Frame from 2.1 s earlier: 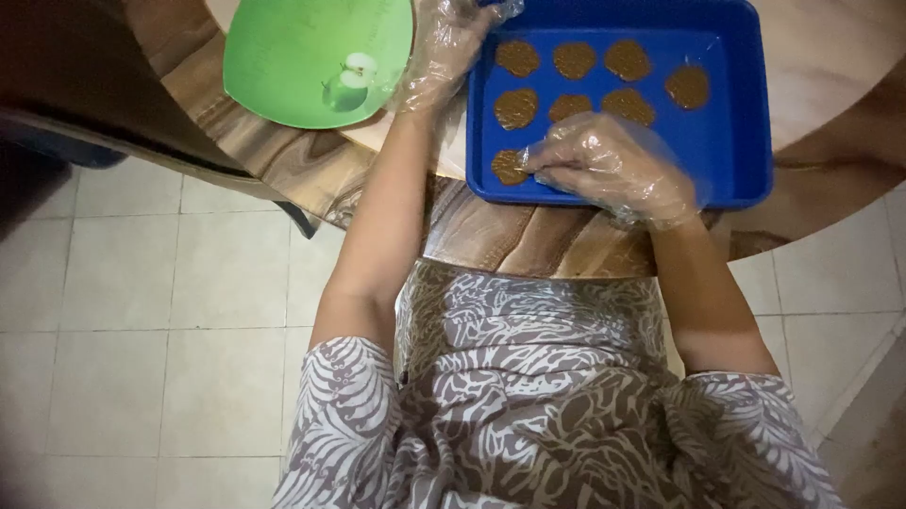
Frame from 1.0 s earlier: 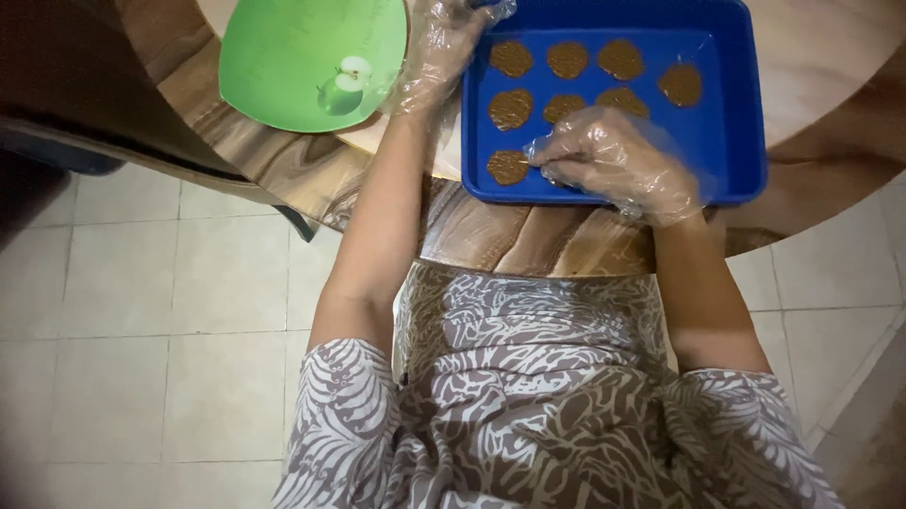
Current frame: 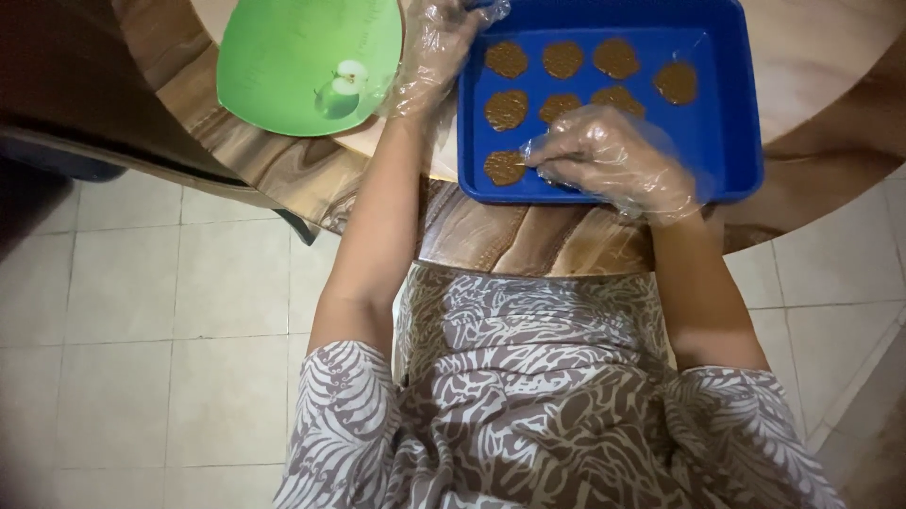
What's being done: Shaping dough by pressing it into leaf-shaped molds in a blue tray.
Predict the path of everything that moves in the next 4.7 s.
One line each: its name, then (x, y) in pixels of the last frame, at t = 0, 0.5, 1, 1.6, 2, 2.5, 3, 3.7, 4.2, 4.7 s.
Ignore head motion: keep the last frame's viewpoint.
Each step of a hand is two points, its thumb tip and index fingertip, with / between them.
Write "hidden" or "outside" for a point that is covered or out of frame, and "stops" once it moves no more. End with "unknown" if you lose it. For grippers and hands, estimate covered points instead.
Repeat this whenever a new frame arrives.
thin wooden toothpick: (522, 164) (519, 172) (557, 131) (555, 159) (556, 163) (562, 164) (566, 161) (575, 158) (576, 159) (583, 152)
right hand: (537, 168)/(522, 162) (533, 174)/(520, 169) (571, 138)/(558, 122) (589, 145)/(554, 154) (573, 157)/(557, 165) (592, 160)/(569, 150) (600, 157)/(567, 159) (586, 149)/(576, 154) (586, 143)/(579, 153) (596, 139)/(587, 149)

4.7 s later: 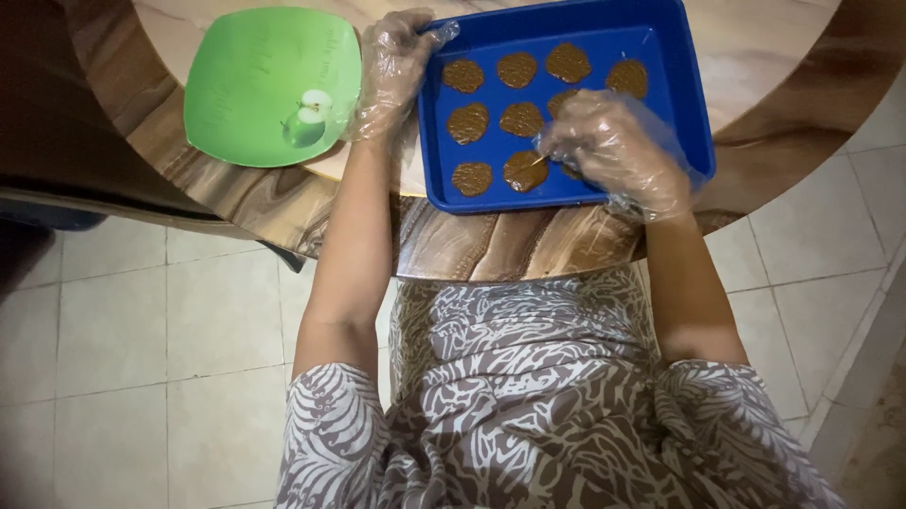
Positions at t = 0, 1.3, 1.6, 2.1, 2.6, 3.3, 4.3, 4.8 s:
thin wooden toothpick: (541, 158) (547, 152) (547, 150) (515, 164) (522, 163) (533, 161) (543, 153) (550, 148)
right hand: (551, 145)/(543, 155) (576, 142)/(552, 142) (571, 137)/(553, 142) (532, 159)/(516, 157) (522, 152)/(522, 165) (546, 146)/(536, 159) (546, 149)/(542, 159) (557, 131)/(560, 156)

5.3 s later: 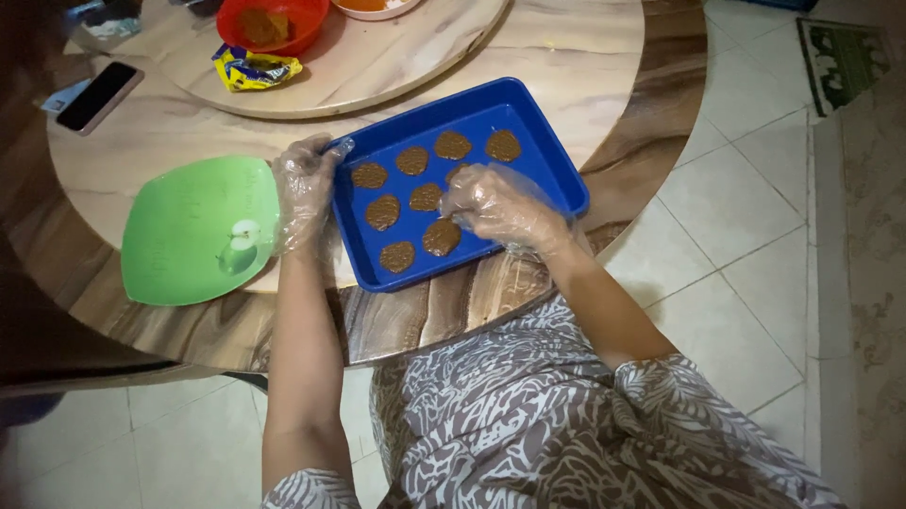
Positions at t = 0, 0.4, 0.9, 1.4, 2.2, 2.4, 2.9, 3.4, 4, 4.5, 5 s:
thin wooden toothpick: (447, 219) (445, 221) (445, 222) (442, 228) (443, 221) (443, 224) (444, 233) (441, 243) (439, 244) (448, 247) (447, 241)
right hand: (461, 210)/(449, 220) (455, 216)/(446, 220) (459, 214)/(447, 219) (453, 223)/(443, 225) (450, 219)/(452, 221) (457, 218)/(449, 226) (454, 230)/(448, 234) (448, 241)/(443, 241) (445, 243)/(438, 244) (454, 242)/(447, 243) (454, 239)/(449, 238)

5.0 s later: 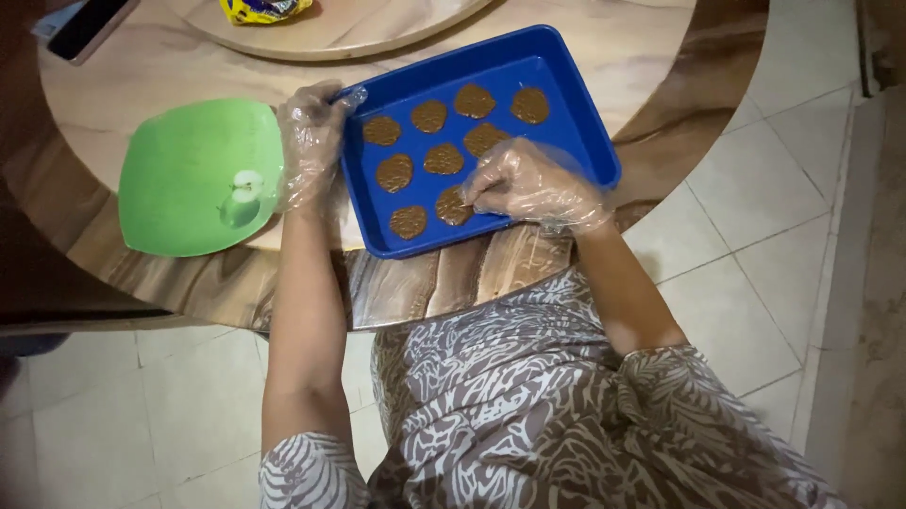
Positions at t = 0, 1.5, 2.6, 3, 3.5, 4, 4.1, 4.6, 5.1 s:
thin wooden toothpick: (464, 206) (481, 198) (480, 209) (480, 204) (487, 204) (486, 189) stops
left hand: (353, 97)/(344, 87) (353, 97)/(351, 94) (352, 98)/(359, 86) stops
right hand: (472, 204)/(466, 203) (485, 199)/(481, 195) (483, 208)/(478, 205) (485, 204)/(480, 199) (493, 203)/(490, 200) (489, 190)/(484, 186) (492, 193)/(485, 188) (488, 192)/(484, 186) (486, 195)/(478, 191)

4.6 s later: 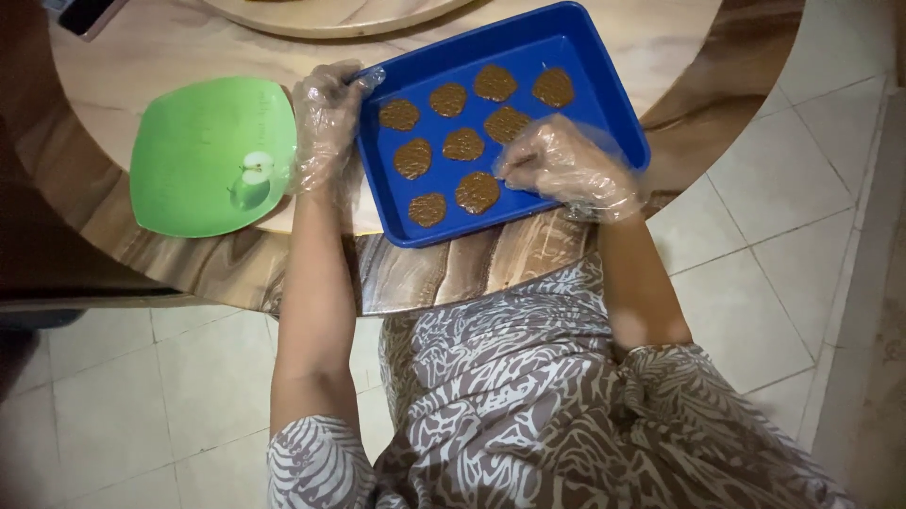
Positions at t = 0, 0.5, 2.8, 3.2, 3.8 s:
left hand: (370, 75)/(367, 66) (369, 77)/(370, 70) (338, 72)/(333, 54) (340, 76)/(330, 52) (345, 73)/(347, 69)
right hand: (501, 179)/(497, 173) (500, 181)/(491, 177) (505, 170)/(502, 170) (507, 168)/(504, 172) (518, 161)/(513, 161)

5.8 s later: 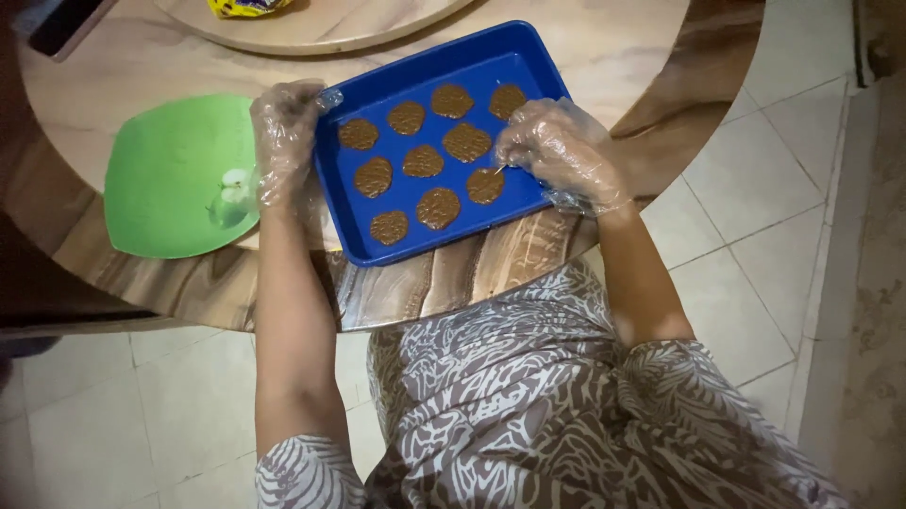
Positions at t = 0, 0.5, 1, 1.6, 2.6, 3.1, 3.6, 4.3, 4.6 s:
thin wooden toothpick: (500, 168) (497, 166) (479, 181) (477, 182) (486, 170) (492, 168) (491, 174) (488, 162) (494, 172)
right hand: (543, 130)/(527, 120) (534, 131)/(512, 134) (483, 175)/(474, 176) (493, 174)/(479, 179) (496, 170)/(483, 170) (505, 162)/(492, 161) (502, 168)/(491, 166) (497, 161)/(489, 158) (502, 165)/(495, 169)

